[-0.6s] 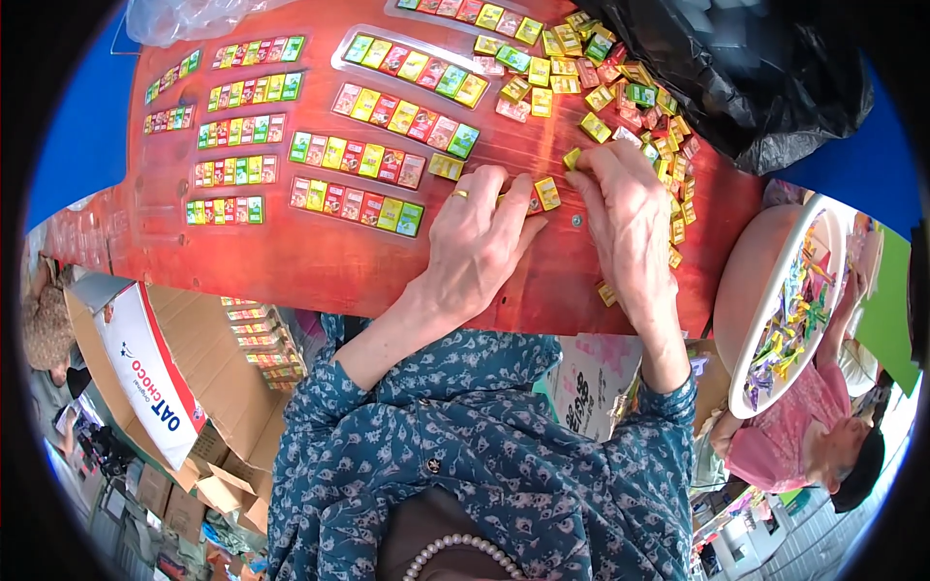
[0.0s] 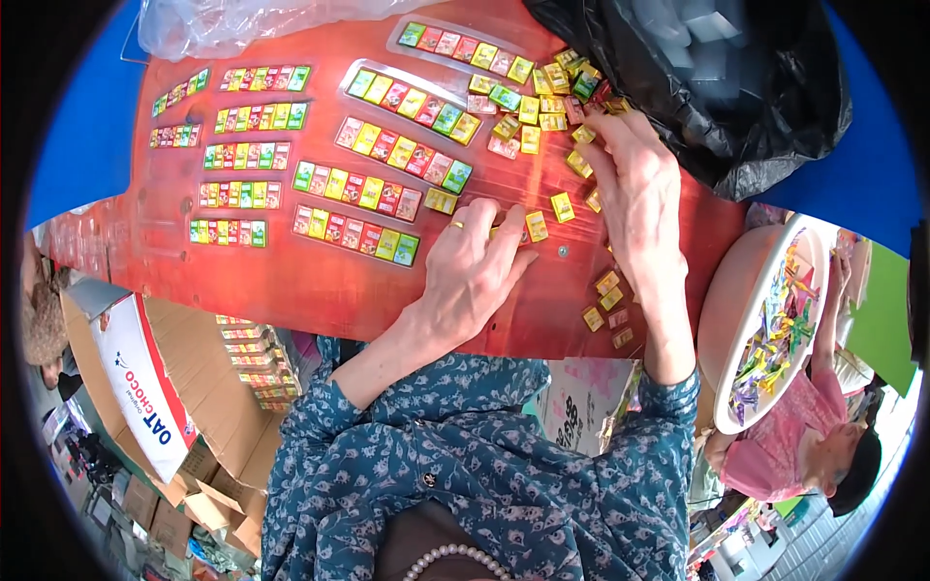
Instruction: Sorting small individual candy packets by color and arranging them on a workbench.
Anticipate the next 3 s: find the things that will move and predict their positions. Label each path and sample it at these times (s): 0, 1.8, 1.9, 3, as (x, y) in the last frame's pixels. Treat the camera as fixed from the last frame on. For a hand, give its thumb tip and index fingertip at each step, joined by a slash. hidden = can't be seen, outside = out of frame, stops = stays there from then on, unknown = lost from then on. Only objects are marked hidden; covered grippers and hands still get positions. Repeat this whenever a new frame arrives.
right hand: (590, 148)/(592, 126) (571, 209)/(581, 203) (576, 213)/(584, 204) (563, 255)/(561, 228)

